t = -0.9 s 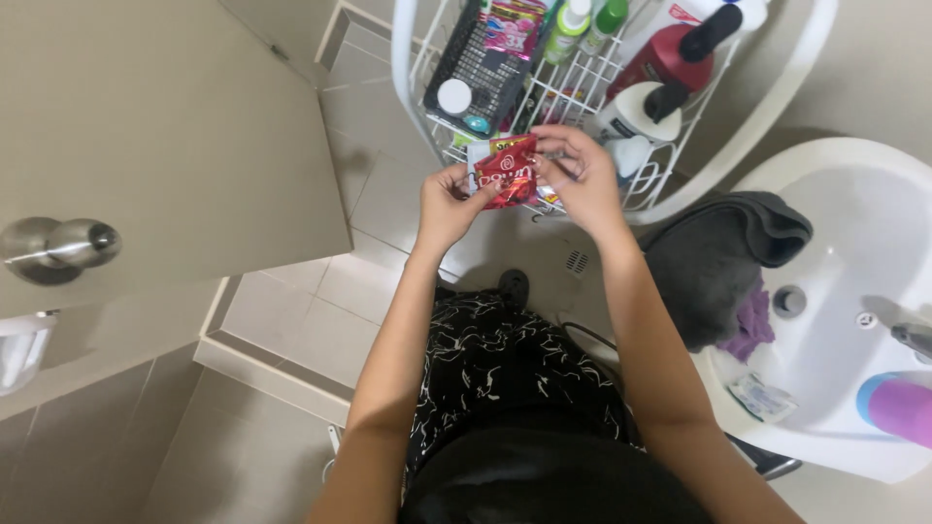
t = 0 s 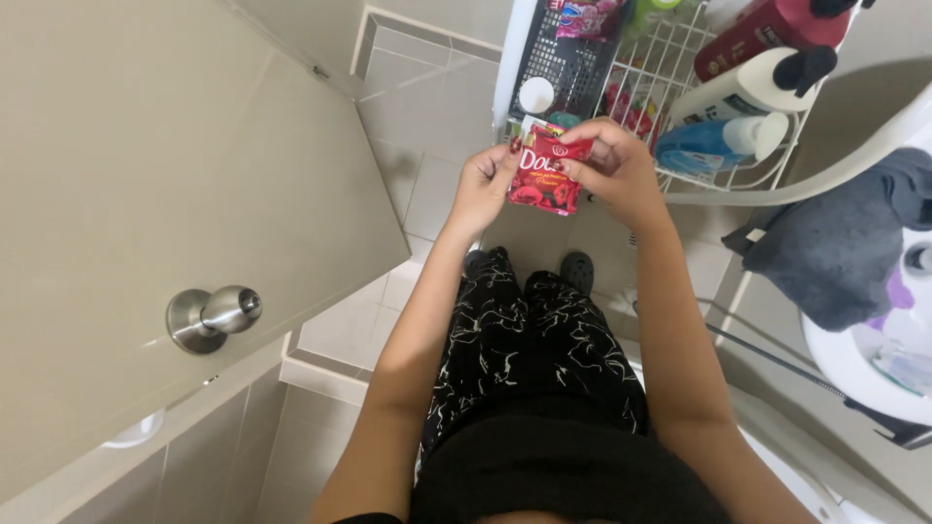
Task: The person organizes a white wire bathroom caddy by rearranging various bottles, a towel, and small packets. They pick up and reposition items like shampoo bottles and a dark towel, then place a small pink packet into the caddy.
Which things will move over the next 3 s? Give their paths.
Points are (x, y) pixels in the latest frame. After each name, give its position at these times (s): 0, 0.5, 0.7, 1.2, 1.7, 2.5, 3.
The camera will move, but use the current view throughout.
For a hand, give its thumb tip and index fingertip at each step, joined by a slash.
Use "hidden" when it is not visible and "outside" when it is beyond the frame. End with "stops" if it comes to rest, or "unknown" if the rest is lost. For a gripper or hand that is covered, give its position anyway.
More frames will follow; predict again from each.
red Downy sachet: (548, 173) (592, 178) (643, 147) (615, 41) (588, 37) (599, 22) (596, 23)
pink and white floral sachet: (536, 146) (538, 178) (545, 178) (558, 178) (539, 183) (543, 175) (578, 178)
left hand: (516, 150)/(532, 166) (507, 169)/(522, 187) (520, 172)/(522, 198) (545, 184)/(544, 196) (524, 191)/(528, 194) (526, 185)/(531, 187) (556, 181)/(559, 182)
right hand: (565, 167)/(569, 139) (611, 182)/(621, 170) (652, 152)/(675, 126) (624, 39)/(625, 26) (598, 38)/(596, 29) (633, 25)/(631, 7) (617, 129)/(610, 115)

